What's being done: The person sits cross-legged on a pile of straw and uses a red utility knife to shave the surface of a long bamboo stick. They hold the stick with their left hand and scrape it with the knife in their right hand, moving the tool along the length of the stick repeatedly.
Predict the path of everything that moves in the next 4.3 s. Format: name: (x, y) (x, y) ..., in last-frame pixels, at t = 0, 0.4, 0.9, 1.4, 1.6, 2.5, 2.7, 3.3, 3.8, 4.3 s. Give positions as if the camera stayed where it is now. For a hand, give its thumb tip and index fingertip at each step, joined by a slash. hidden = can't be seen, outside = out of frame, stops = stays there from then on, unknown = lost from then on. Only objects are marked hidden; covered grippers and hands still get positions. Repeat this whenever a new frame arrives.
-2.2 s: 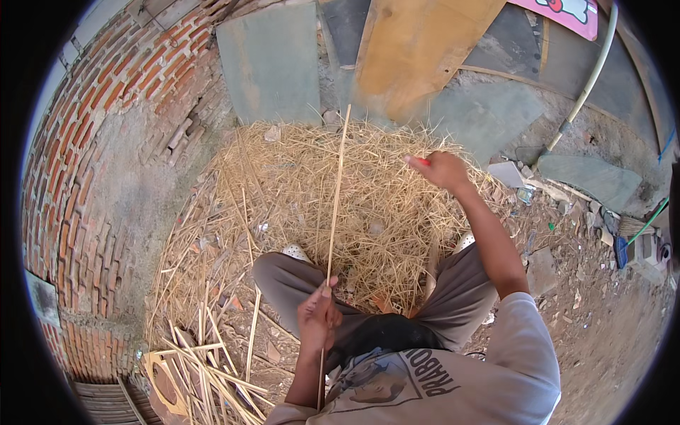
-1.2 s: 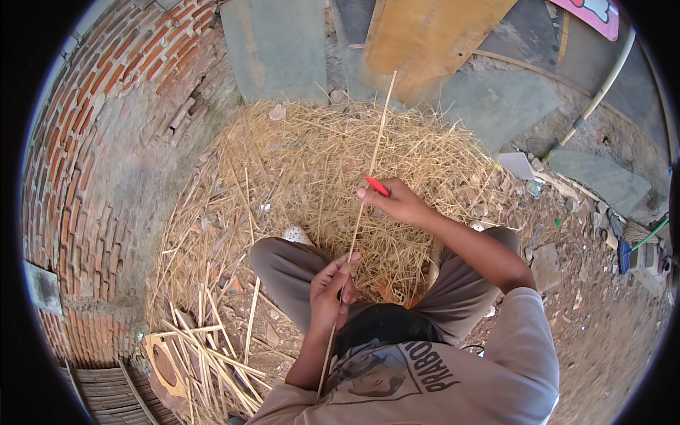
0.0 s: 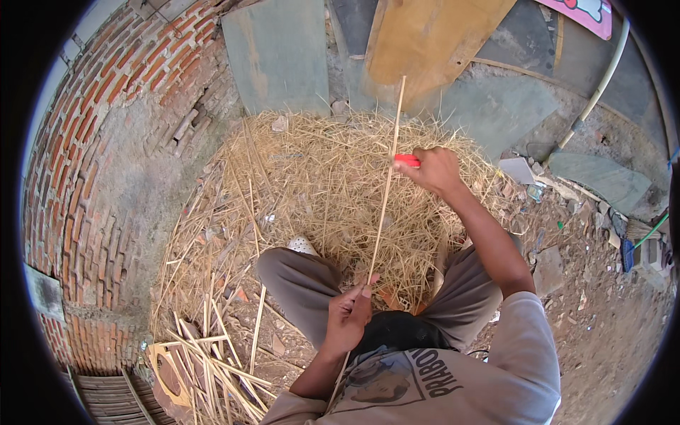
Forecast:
long bamboo stick: (380, 227) (413, 266) (346, 227) (358, 224) (362, 227) (372, 228) (386, 240) (363, 226) (377, 217) (424, 247)
red utility knife: (408, 160) (480, 124) (369, 237) (372, 238) (382, 205) (390, 191) (416, 153) (489, 135) (410, 178) (489, 129)
left hand: (367, 289)/(376, 275) (372, 328)/(382, 316) (337, 267)/(354, 257) (351, 268)/(361, 255) (352, 270)/(364, 260) (365, 285)/(377, 273) (373, 301)/(385, 289) (347, 288)/(364, 280) (359, 288)/(372, 282) (383, 327)/(393, 318)
right hand: (393, 168)/(419, 167) (463, 111)/(474, 136) (358, 255)/(382, 236) (359, 251)/(391, 232) (364, 228)/(396, 214) (378, 204)/(409, 188) (402, 159)/(428, 157) (476, 119)/(486, 139) (402, 193)/(430, 179) (476, 118)/(486, 139)

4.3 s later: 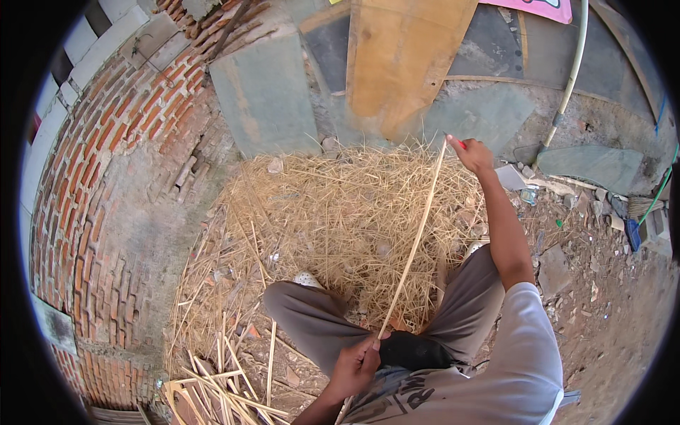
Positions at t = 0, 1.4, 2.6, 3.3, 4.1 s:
long bamboo stick: (408, 268) (360, 257) (340, 265) (356, 271) (348, 253)
red utility knife: (462, 146) (378, 216) (358, 255) (378, 208) (415, 186)
left hand: (377, 345)/(387, 336) (356, 318)/(361, 304) (336, 315)/(349, 309) (354, 329)/(362, 320) (336, 305)/(353, 305)
right hand: (448, 137)/(462, 155) (366, 223)/(393, 217) (347, 274)/(375, 259) (365, 219)/(390, 212) (397, 190)/(418, 199)

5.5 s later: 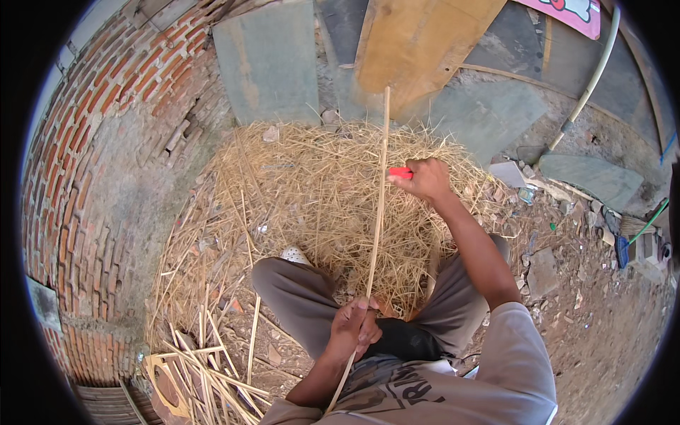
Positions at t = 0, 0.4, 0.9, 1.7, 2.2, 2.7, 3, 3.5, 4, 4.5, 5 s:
long bamboo stick: (376, 240) (377, 247) (368, 239) (409, 243) (338, 215) (357, 220) (367, 219) (401, 236) (411, 245) (368, 244) (330, 226)
red utility knife: (401, 172) (405, 164) (399, 166) (460, 138) (402, 156) (399, 168) (399, 157) (444, 136) (455, 122) (417, 173) (356, 249)
left hand: (360, 298)/(375, 305) (360, 298)/(374, 306) (348, 299)/(363, 306) (354, 312)/(367, 319) (320, 292)/(337, 297) (333, 299)/(351, 306) (340, 300)/(358, 308) (362, 317)/(379, 325) (372, 327)/(387, 335) (345, 314)/(360, 323) (326, 282)/(340, 288)
right hand: (386, 188)/(414, 179) (394, 169)/(418, 162) (392, 152)/(409, 183) (434, 134)/(451, 143) (392, 156)/(410, 163) (388, 178)/(404, 169) (388, 166)/(402, 160) (434, 139)/(445, 138) (442, 126)/(452, 132) (487, 132)/(496, 153) (346, 269)/(375, 244)

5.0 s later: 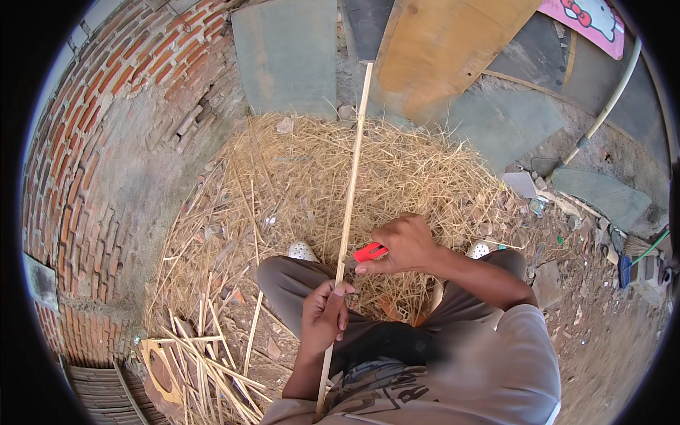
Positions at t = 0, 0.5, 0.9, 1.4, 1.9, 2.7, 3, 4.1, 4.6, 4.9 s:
long bamboo stick: (346, 227) (354, 234) (360, 237) (367, 236) (385, 246) (358, 233) (359, 228) (393, 252) (335, 259) (376, 227)
red utility knife: (371, 252) (373, 243) (382, 221) (389, 199) (416, 161) (484, 150) (399, 221) (431, 160) (497, 153) (404, 179)
left hand: (339, 284)/(352, 291) (345, 283)/(360, 290) (351, 288)/(365, 295) (357, 292)/(369, 298) (371, 304)/(380, 312) (346, 301)/(360, 307) (346, 294)/(359, 301) (374, 306)/(384, 314) (330, 299)/(343, 306) (353, 304)/(365, 312)
right hand: (359, 272)/(390, 248) (363, 261)/(395, 240) (369, 242)/(400, 221) (375, 216)/(405, 197) (400, 167)/(427, 164) (476, 146)/(489, 163) (394, 232)/(415, 217) (422, 165)/(443, 162) (476, 99)/(484, 115) (397, 184)/(415, 178)

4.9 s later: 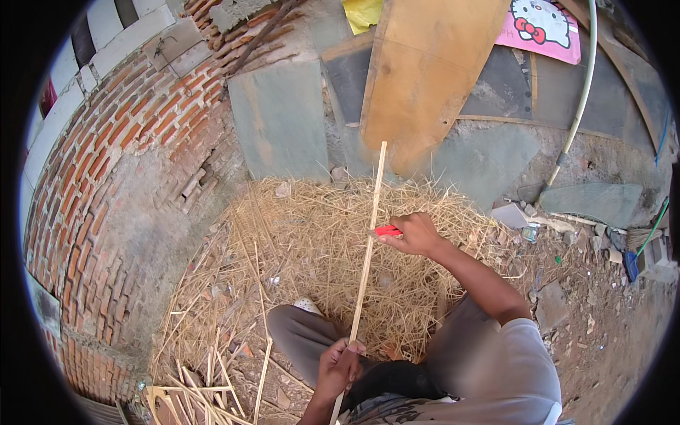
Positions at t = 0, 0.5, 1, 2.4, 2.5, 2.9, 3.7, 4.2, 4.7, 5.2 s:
long bamboo stick: (364, 274) (366, 272) (393, 280) (334, 282) (341, 279) (347, 275) (362, 287) (414, 294) (368, 273) (353, 273)
red utility knife: (388, 231) (399, 229) (422, 190) (367, 288) (360, 309) (364, 295) (385, 228) (482, 177) (391, 238) (367, 290)
left hand: (350, 342)/(361, 349) (352, 343)/(363, 350) (375, 354)/(385, 360) (331, 328)/(345, 332) (336, 326)/(350, 329) (345, 323)/(358, 327) (357, 336)/(368, 339) (361, 365)/(370, 369) (357, 335)/(368, 336) (350, 330)/(360, 328)
right hand: (381, 236)/(399, 229) (391, 236)/(407, 226) (412, 196)/(429, 193) (358, 299)/(381, 282) (353, 324)/(375, 302) (357, 310)/(383, 287) (373, 241)/(401, 235) (458, 162)/(467, 180) (380, 245)/(403, 242) (360, 301)/(388, 282)

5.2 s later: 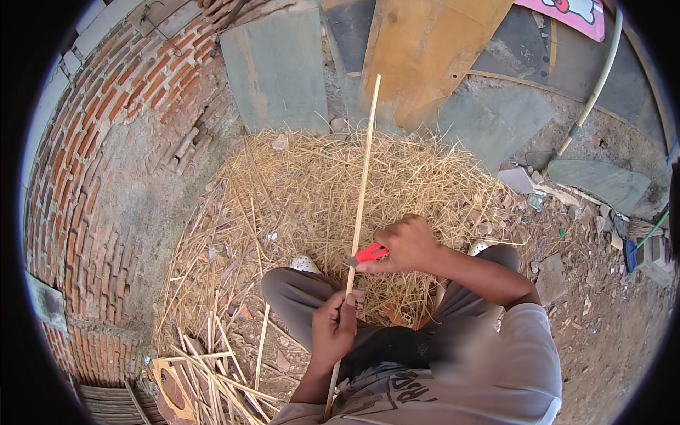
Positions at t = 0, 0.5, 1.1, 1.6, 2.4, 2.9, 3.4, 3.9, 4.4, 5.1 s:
long bamboo stick: (356, 234) (372, 241) (374, 252) (347, 244) (357, 244) (386, 250) (399, 264) (365, 245) (383, 255) (375, 249)
red utility knife: (371, 253) (394, 196) (437, 161) (371, 254) (374, 241) (414, 173) (471, 135) (395, 190) (418, 161) (417, 151)
left hand: (352, 297)/(362, 295) (364, 308)/(369, 305) (363, 317)/(372, 311) (345, 293)/(357, 282) (356, 301)/(364, 289) (375, 323)/(384, 309) (359, 341)/(369, 330) (351, 329)/(360, 316) (367, 330)/(376, 319) (357, 331)/(367, 319)
right hand: (363, 264)/(393, 243) (379, 214)/(408, 205) (418, 156)/(436, 176) (358, 273)/(386, 255) (363, 251)/(393, 236) (399, 181)/(425, 180) (453, 133)/(467, 151) (382, 197)/(407, 193) (412, 164)/(432, 162) (412, 148)/(429, 178)

